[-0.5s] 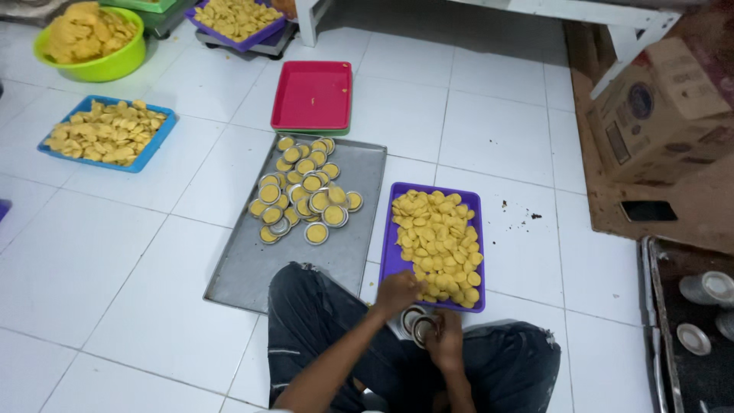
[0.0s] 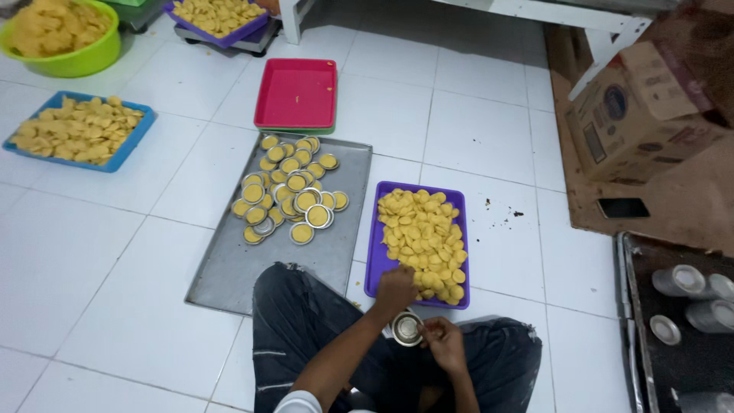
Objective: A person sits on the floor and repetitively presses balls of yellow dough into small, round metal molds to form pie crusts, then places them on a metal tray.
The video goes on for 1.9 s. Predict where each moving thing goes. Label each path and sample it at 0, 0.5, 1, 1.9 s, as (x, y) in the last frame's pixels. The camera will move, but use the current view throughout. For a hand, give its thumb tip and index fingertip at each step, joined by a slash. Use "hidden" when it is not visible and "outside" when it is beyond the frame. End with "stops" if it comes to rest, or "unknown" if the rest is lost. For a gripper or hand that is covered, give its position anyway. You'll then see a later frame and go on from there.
small round metal mold: (408, 328) (413, 322) (418, 315) (417, 312)
left hand: (419, 291)/(413, 281) (407, 265)/(406, 270) (432, 318)/(426, 313) (413, 299)/(423, 303)
right hand: (415, 329)/(420, 329) (422, 323)/(422, 315) (438, 313)/(428, 319) (430, 304)/(429, 300)

